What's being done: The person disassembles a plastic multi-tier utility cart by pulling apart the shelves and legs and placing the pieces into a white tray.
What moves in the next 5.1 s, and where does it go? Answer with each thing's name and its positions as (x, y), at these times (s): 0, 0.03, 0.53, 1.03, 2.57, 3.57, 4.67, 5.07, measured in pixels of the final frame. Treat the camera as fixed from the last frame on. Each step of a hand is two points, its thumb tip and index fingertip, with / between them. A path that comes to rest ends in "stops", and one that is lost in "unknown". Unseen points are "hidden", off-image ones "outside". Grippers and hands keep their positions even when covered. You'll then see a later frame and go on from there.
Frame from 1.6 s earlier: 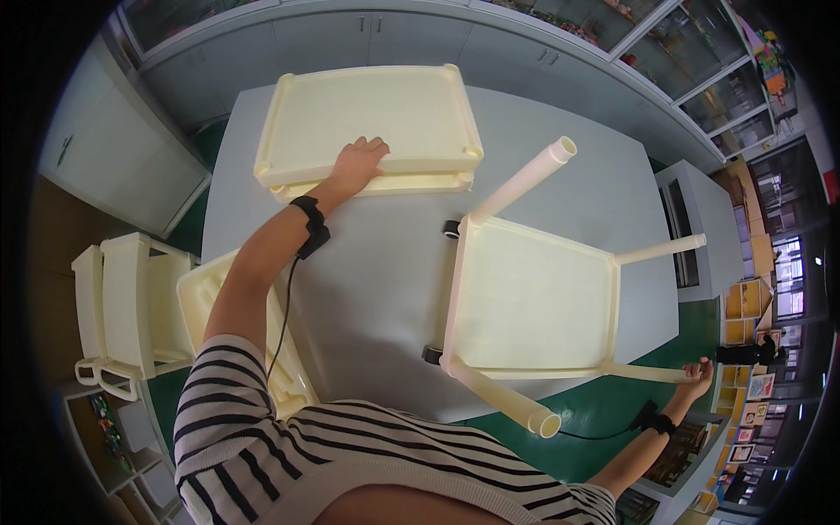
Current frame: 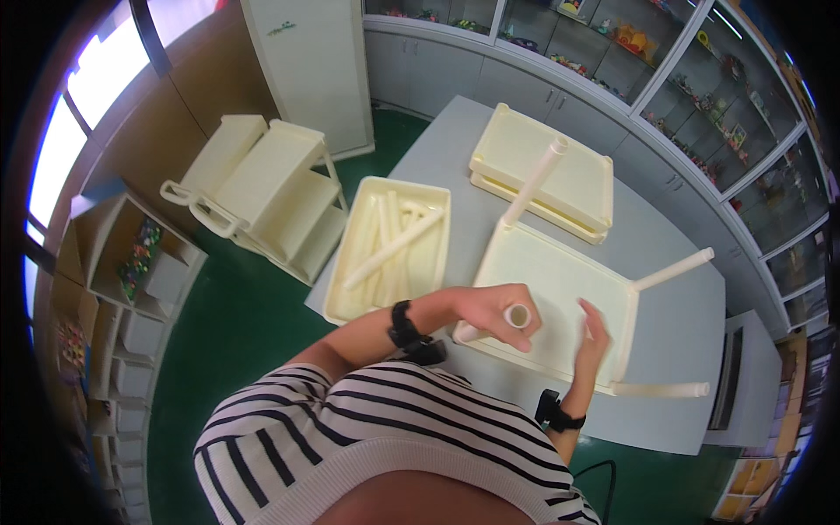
cream cart base shelf: (558, 302) (550, 298) (553, 309) stops
cream tube leg: (493, 324) (486, 322) (482, 324) (479, 329) (388, 237) (429, 253) (431, 241) (445, 262)
cream tube leg: (534, 184) (530, 182) (525, 176) (515, 174) (518, 174) (518, 174) (518, 174) (518, 184)
cream tube leg: (395, 248) (395, 248) (395, 248) (395, 248) (395, 248) (416, 239) (409, 236) (407, 259)
left hand: (531, 354)/(508, 338) (528, 354)/(506, 338) (524, 312)/(500, 320) (512, 299)/(491, 314) (375, 290)/(384, 271) (381, 282)/(389, 252) (409, 283)/(387, 251) (487, 251)/(466, 204)
right hand: (577, 328)/(587, 306) (548, 318)/(557, 294) (508, 319)/(519, 296) (500, 315)/(511, 293) unknown

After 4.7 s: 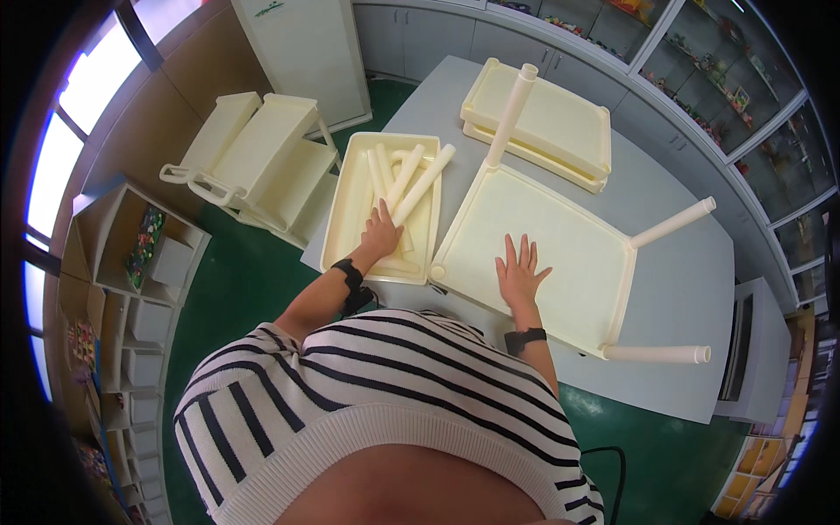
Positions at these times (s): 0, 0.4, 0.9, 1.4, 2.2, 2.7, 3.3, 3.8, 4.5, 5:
cream cart base shelf: (541, 257) (543, 256) (546, 268) (551, 274) (573, 292) (576, 316) (559, 292) (555, 286) (554, 278) (551, 284)
cream tube leg: (509, 117) (508, 126) (497, 140) (502, 147) (529, 187) (519, 261) (501, 281) (493, 290) (475, 291) (408, 147)
cream tube leg: (673, 223) (672, 211) (668, 206) (672, 213) (681, 207) (670, 208) (609, 150) (593, 139) (583, 130) (596, 139)
cream tube leg: (658, 354) (668, 341) (675, 340) (676, 346) (702, 330) (706, 325) (687, 247) (678, 229) (674, 216) (682, 228)
left hand: (402, 232)/(379, 201) (474, 189)/(452, 143) (502, 263)/(515, 245) (497, 268)/(512, 255) (495, 314)/(507, 309) (518, 266)/(513, 204) (520, 305)/(500, 300) (513, 322)/(492, 312) (495, 318)/(469, 309) (391, 99)/(395, 120)
right hand: (498, 262)/(509, 238) (508, 272)/(516, 247) (509, 290)/(515, 263) (488, 340)/(495, 307) (556, 373)/(571, 368) (556, 387)/(568, 383) (572, 368)/(574, 369) (578, 361)/(576, 365) (577, 355)/(575, 359) (571, 358)/(570, 360)

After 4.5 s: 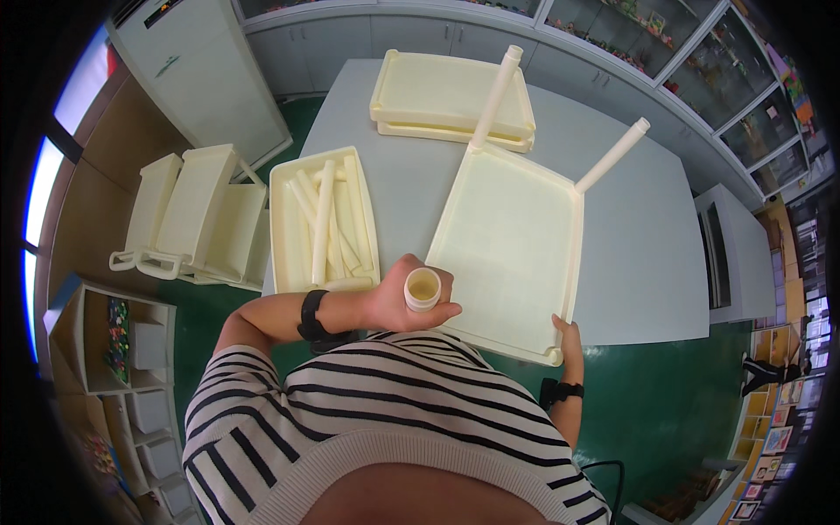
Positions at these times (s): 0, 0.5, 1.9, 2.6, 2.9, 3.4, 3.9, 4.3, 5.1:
cream cart base shelf: (507, 249) (509, 253) (512, 254) (524, 255) (525, 247) (503, 230) (485, 233) (493, 236) (480, 235)
cream tube leg: (420, 295) (319, 168) (348, 200) (346, 197) (346, 197) (346, 197) (346, 197) (346, 197) hidden
cream tube leg: (496, 96) (510, 101) (510, 101) (472, 115) (440, 130) (391, 175) (375, 232) (375, 241) (308, 199)
cream tube leg: (613, 155) (624, 165) (624, 165) (592, 126) (560, 104) (470, 84) (437, 101) (428, 104) (413, 109)
left hand: (454, 310)/(426, 309) (284, 128)/(293, 149) (371, 237)/(383, 215) (481, 178)/(452, 132) (455, 161)/(440, 146) (411, 192)/(404, 201) (406, 242)/(398, 243) (401, 241)/(390, 247) (353, 231)/(333, 209)
right hand: (554, 315)/(555, 318) (550, 319)/(550, 320) (558, 322)/(565, 318) (591, 296)/(595, 284) (595, 268)/(597, 255) (576, 201)/(576, 195) (458, 267)/(457, 233) (453, 271)/(452, 236) unknown

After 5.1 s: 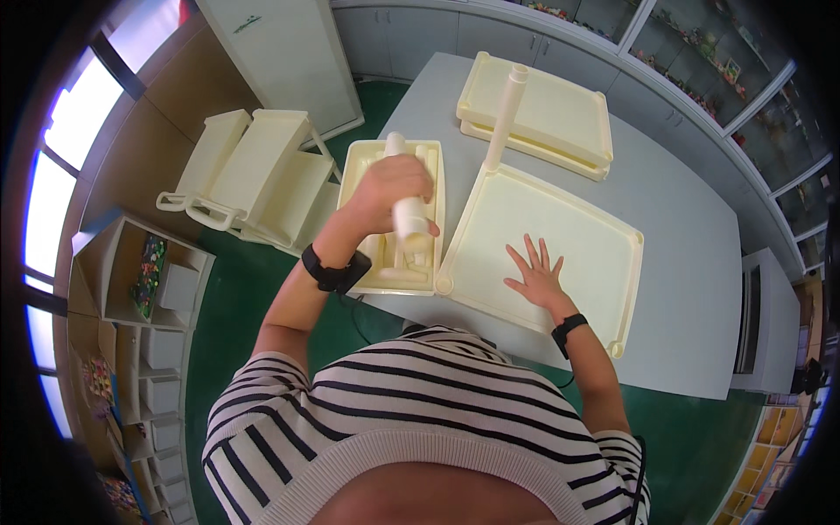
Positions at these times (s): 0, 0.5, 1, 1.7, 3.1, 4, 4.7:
cream tube leg: (406, 194) (423, 214) (431, 180) (431, 180) (431, 180) hidden hidden
cream tube leg: (505, 118) (505, 118) (497, 123) (485, 129) (458, 125) (435, 208) (435, 208)
left hand: (437, 232)/(421, 206) (408, 245)/(431, 237) (537, 175)/(536, 140) (507, 113)/(499, 121) (478, 153)/(467, 135) (387, 232)/(402, 220) (469, 220)/(451, 211)

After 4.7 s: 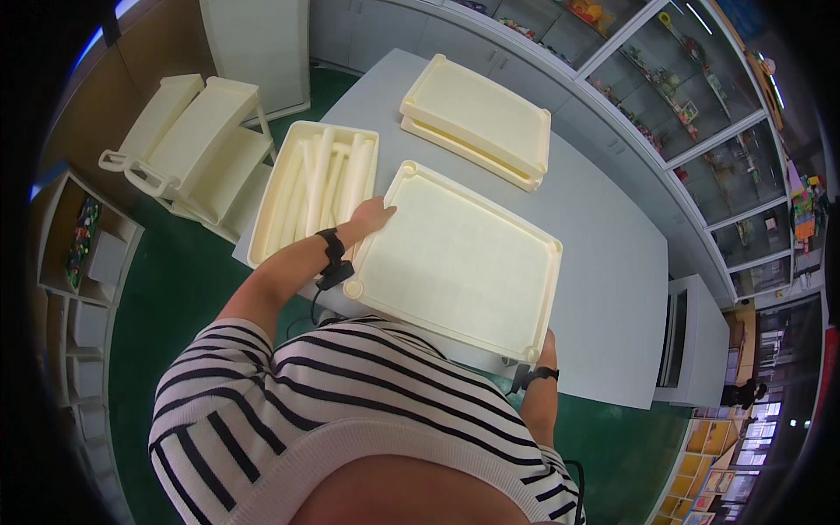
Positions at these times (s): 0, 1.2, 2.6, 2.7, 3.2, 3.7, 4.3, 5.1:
cream cart base shelf: (457, 260) (476, 289) (462, 270) stops
cream tube leg: (319, 180) (319, 180) (319, 180) (319, 180) (319, 180) (319, 180) (351, 173) (290, 168)
black and white caster wheel: hidden (407, 232) (367, 278) (363, 277) (356, 268) (403, 181) (277, 253) (284, 250)
black and white caster wheel: hidden (407, 189) (419, 169) stops
black and white caster wheel: hidden (606, 313) (541, 346) stops
left hand: (395, 213)/(379, 203) (382, 232)/(386, 236) (346, 282)/(350, 276) (348, 287)/(351, 280) (348, 293)/(351, 288) (390, 193)/(381, 175) (321, 228)/(324, 196) (276, 207)/(273, 182)
right hand: (547, 318)/(530, 319) (600, 345)/(586, 335) (412, 295)/(423, 264) (413, 293)/(422, 265) (415, 287)/(422, 264) (415, 287)/(422, 263) (421, 293)/(427, 268) (425, 304)/(431, 279)

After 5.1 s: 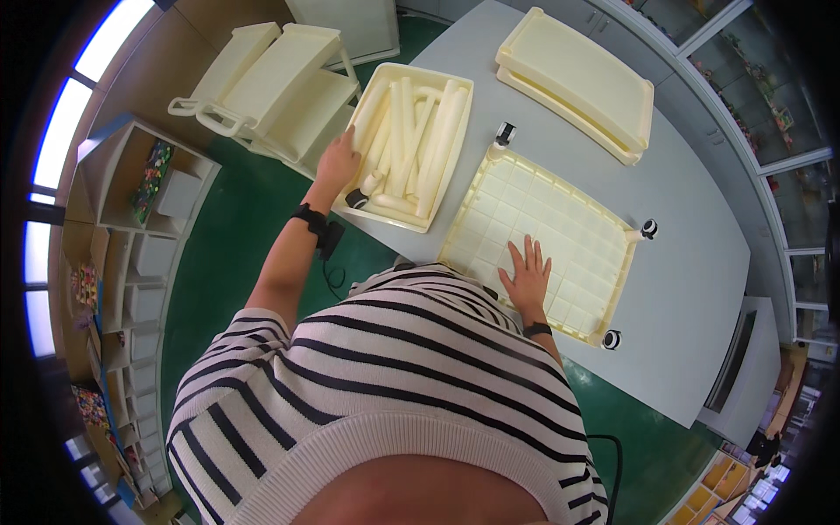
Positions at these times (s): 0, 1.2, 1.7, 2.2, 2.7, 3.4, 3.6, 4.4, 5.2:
cream tube leg: (367, 115) hidden hidden hidden hidden (350, 122) stops
black and white caster wheel: (504, 135) (507, 138) (488, 134) (506, 84) (375, 147) stops
left hand: (355, 152)/(352, 127) (493, 157)/(502, 147) (474, 153)/(475, 147) (486, 96)/(485, 76) (463, 154)/(468, 132) (506, 264)/(527, 245) (504, 263)/(522, 240) stops
right hand: (502, 268)/(511, 244) (524, 227)/(549, 212) unknown

